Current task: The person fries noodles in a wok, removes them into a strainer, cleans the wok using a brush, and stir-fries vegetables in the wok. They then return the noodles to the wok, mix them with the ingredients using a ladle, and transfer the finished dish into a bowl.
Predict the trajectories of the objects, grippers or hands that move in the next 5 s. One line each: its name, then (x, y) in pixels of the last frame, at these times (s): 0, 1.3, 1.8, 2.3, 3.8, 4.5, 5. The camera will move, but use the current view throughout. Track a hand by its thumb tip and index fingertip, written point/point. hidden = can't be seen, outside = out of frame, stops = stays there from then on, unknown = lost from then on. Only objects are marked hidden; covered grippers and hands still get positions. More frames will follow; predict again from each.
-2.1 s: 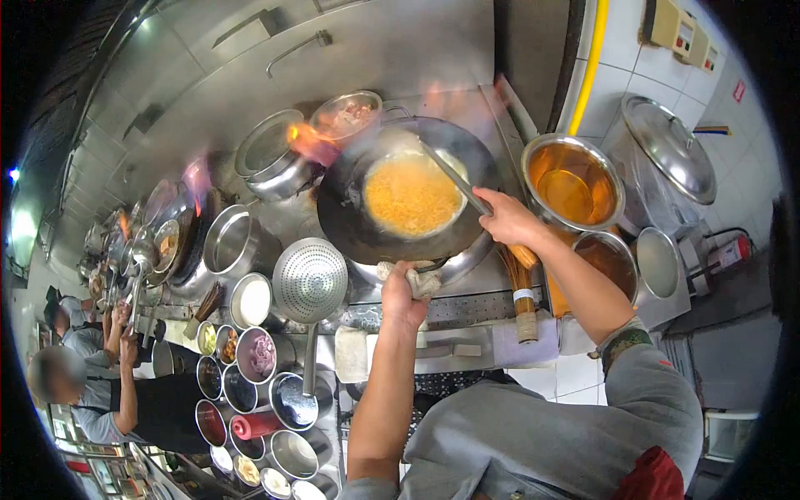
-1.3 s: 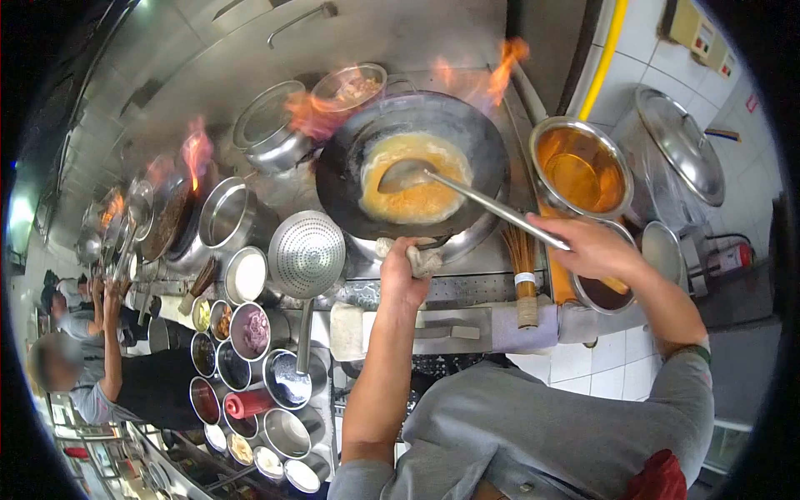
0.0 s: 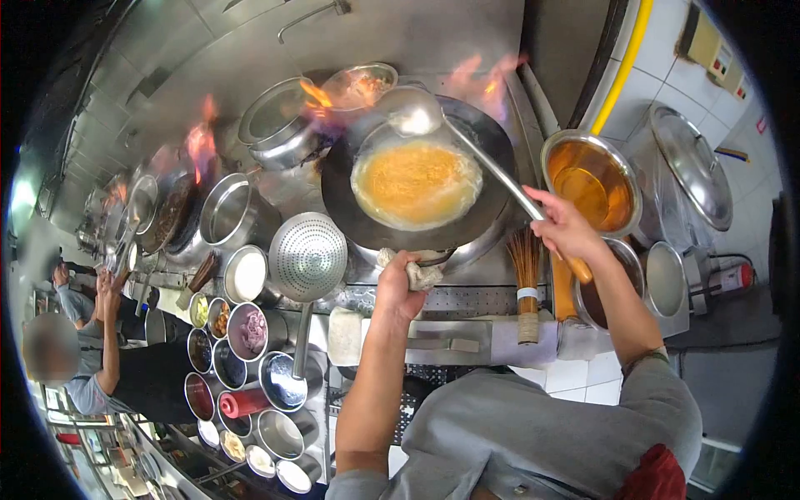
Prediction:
large black wok: (418, 172) (394, 223) (371, 217) (382, 180) (388, 168) stops
steel ladle with wooden grip: (490, 165) (394, 129) (319, 131) (249, 128) (327, 294) (386, 242) (345, 253)
yellow noodles: (415, 184) (339, 245) (306, 260) stops
off-white cloth: (416, 271) (353, 366) (332, 365) (394, 335) (379, 295) (377, 308) (375, 306)
left hand: (414, 253)/(424, 248) (339, 352)/(357, 334) (318, 349)/(339, 331) (396, 324)/(412, 312) (383, 290)/(394, 289) stops
right hand: (534, 229)/(523, 191) (467, 153)/(422, 115) (382, 123)/(335, 105) (305, 111)/(261, 107) (364, 359)/(371, 317) (417, 311)/(420, 267) (382, 327)/(386, 281)

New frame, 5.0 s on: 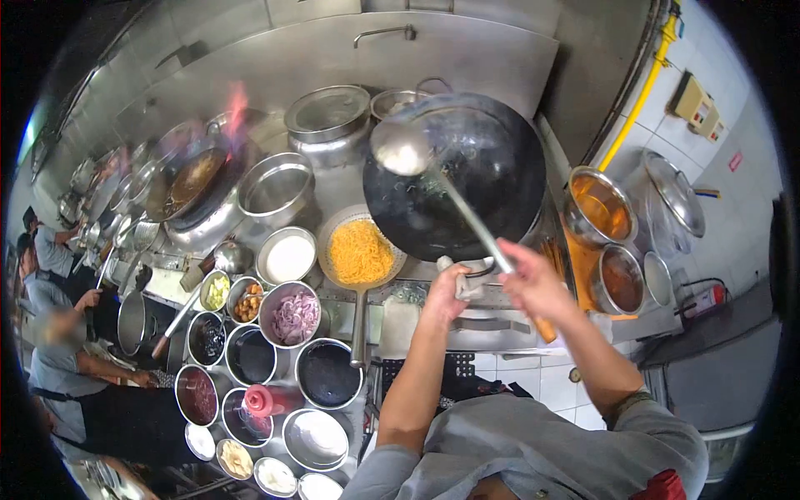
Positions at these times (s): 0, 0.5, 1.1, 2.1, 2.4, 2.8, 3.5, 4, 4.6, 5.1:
large black wok: (455, 175) (476, 191) stops
steel ladle with wooden grip: (468, 215) (375, 93) (371, 110) (454, 256) (429, 129) (354, 107) (431, 82) (564, 185) (619, 165) (603, 160)
perforated steel strainer: (361, 247) (361, 247) (361, 247) (367, 251) (357, 233) (350, 234) (377, 157) (474, 159) (476, 147) (468, 131)
yellow noodles: (360, 251) (360, 251) (360, 251) (364, 262) (355, 238) (351, 244) (372, 168) (470, 165) (475, 151) (465, 140)
off-white cloth: (461, 280) (490, 252) (406, 329) stops
left hand: (466, 266)/(477, 263) (497, 224)/(503, 237) (392, 314)/(363, 293) (380, 324)/(380, 325) (394, 339)/(386, 326) (404, 324)/(395, 315) (399, 216)/(394, 220) (488, 198)/(487, 202) (502, 192)/(497, 194) (500, 188)/(499, 186)
right hand: (500, 279)/(498, 243) (390, 113)/(388, 108) (384, 107)/(388, 106) (508, 297)/(486, 268) (467, 170)/(453, 140) (355, 127)/(356, 130) (451, 75)/(455, 76) (582, 221)/(570, 208) (639, 235)/(633, 203) (628, 226)/(621, 198)

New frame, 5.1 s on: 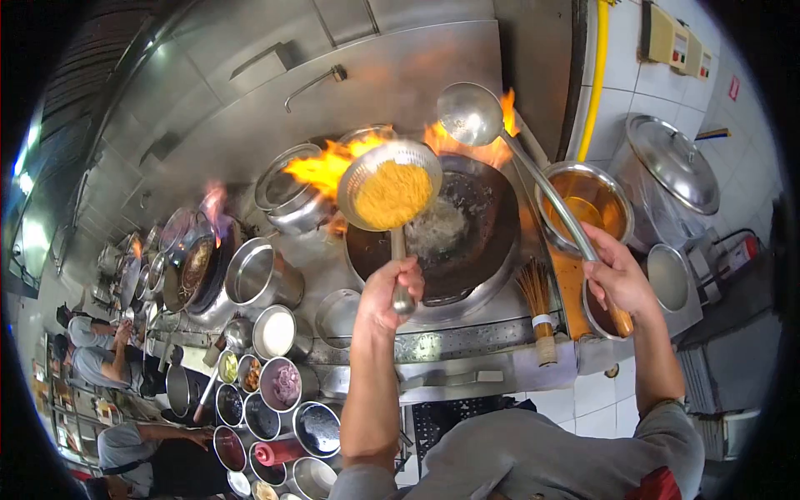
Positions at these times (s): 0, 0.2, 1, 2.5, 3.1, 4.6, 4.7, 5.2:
steel ladle with wooden grip: (540, 181) (537, 173) (308, 168) (569, 177) (579, 211) (560, 197) stops
perforated steel strainer: (390, 185) (384, 181) (373, 234) (397, 179) (392, 226) (329, 313) stops
yellow noodles: (392, 194) (379, 173) (368, 239) (399, 184) (386, 225) (327, 315) stops
bamboo wok brush: (540, 312) (540, 312) (540, 312) (540, 312) (540, 312) (425, 230) (446, 232) (438, 212)
left hand: (410, 261)/(412, 255) (420, 275)/(420, 266) (390, 320)/(392, 312) (432, 287)/(430, 277) (406, 309)/(409, 301) (352, 386)/(356, 376) (352, 385)/(358, 376) (448, 320)/(433, 297)
right hand: (586, 266)/(577, 224) (586, 261)/(575, 220) (316, 189)/(316, 182) (613, 253)/(604, 210) (614, 263)/(607, 232) (435, 238)/(442, 233) (453, 232)/(460, 228) (455, 216)/(458, 213)

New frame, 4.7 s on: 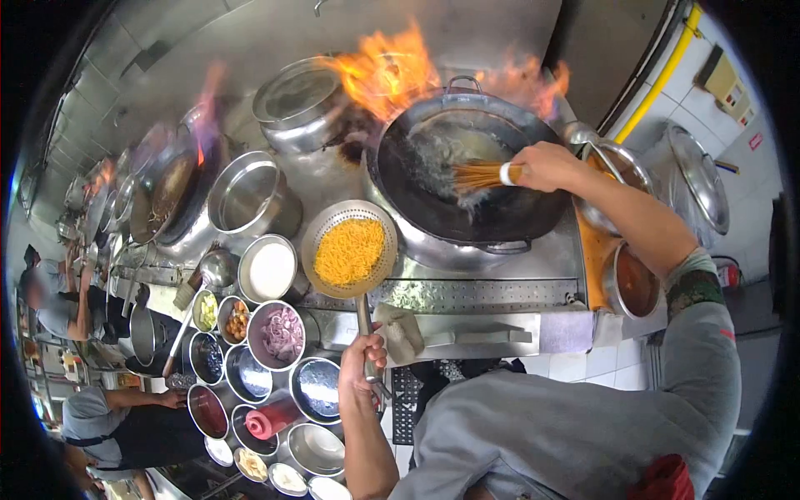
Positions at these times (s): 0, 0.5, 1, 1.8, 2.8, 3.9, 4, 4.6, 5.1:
large black wok: (472, 169) (472, 169) (472, 169) (472, 169) (472, 169) (460, 181) (457, 170) (300, 100) (288, 53)
bamboo wok brush: (498, 175) (489, 151) (462, 165) (515, 163) (507, 156) (591, 153) (610, 152) (592, 282) (600, 306)
off-white cloth: (401, 337) (401, 337) (401, 337) (395, 327) (466, 268) (436, 296) (426, 282) (304, 170) (293, 81)
left hand: (372, 339)/(376, 328) (527, 272)/(516, 244) (520, 256)/(508, 256) (420, 339)/(381, 327) (466, 226)/(492, 240) (456, 281)/(464, 278) (450, 263)/(458, 255) (307, 149)/(306, 147) (311, 69)/(291, 80)
right hand: (520, 176)/(523, 174) (516, 160)/(516, 158) (494, 180)/(482, 161) (530, 161)/(533, 159) (533, 170)/(533, 167) (628, 190)/(619, 160) (645, 193)/(636, 163) (602, 319)/(606, 299) (603, 344)/(611, 326)

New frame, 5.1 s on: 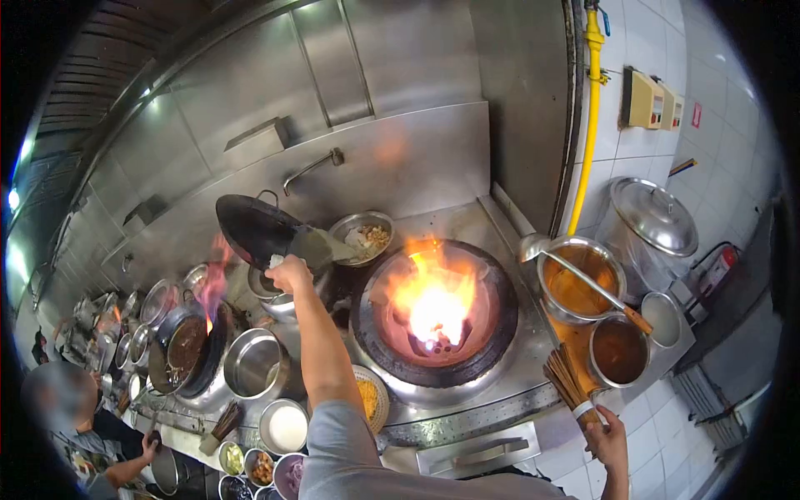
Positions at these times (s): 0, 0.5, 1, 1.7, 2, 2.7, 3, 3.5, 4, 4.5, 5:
large black wok: (269, 235) (286, 216) (419, 306) (444, 324) (437, 318) stops
bamboo wok brush: (576, 400) (580, 395) (533, 298) (488, 224) (430, 339) (444, 277) (484, 269) (494, 280) (490, 241) (499, 236) (515, 231)
off-white cloth: (278, 264) (279, 241) (412, 410) (463, 406) (461, 400) (461, 399) (466, 400) (469, 398) (472, 396) (411, 463) (410, 465)
left hand: (289, 261)/(275, 269) (287, 242)/(274, 250) (401, 397)/(397, 387) (451, 391)/(453, 387) (455, 387)/(454, 380) (456, 389)/(452, 381) (459, 388)/(448, 383) (464, 386)/(450, 380) (463, 380)/(452, 377) (419, 456)/(398, 453) (418, 460)/(392, 455)
right hand: (590, 427)/(596, 408) (592, 426)/(599, 409) (575, 328)/(575, 305) (514, 252)/(517, 247) (467, 342)/(463, 332) (463, 300)/(470, 292) (496, 292)/(495, 281) (512, 291)/(508, 284) (505, 270)/(504, 266) (518, 270)/(518, 265) (532, 265)/(535, 252)

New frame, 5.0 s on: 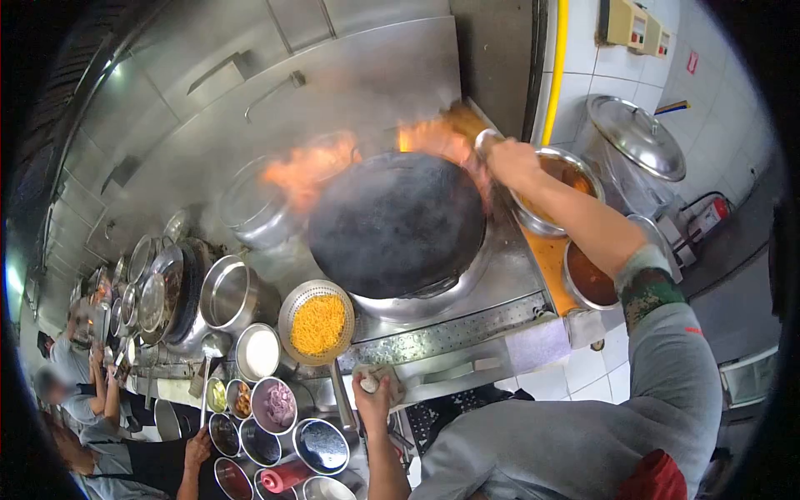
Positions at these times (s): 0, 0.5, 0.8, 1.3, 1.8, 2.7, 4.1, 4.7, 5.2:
large black wok: (398, 225) (398, 225) (406, 242) (388, 249) (418, 192) (377, 220) (393, 220) (396, 225) (407, 240)
bamboo wok brush: (479, 135) (514, 297) (527, 294) (526, 293) (526, 293) (526, 293) (408, 262) (511, 307) (536, 296)
left hand: (386, 378)/(361, 374) (417, 345)/(382, 326) (459, 309)/(446, 315) (342, 303)/(326, 307) (494, 237)/(488, 251) (415, 302)/(404, 303) (460, 283)/(452, 289) (457, 287)/(448, 293) (466, 302)/(456, 311)
right hand: (494, 164)/(498, 152) (526, 331)/(536, 302) (551, 303)/(550, 274) (617, 270)/(616, 244) (594, 249)/(591, 228) (564, 292)/(564, 278) (443, 251)/(417, 237) (531, 321)/(531, 299) (593, 205)/(591, 194)

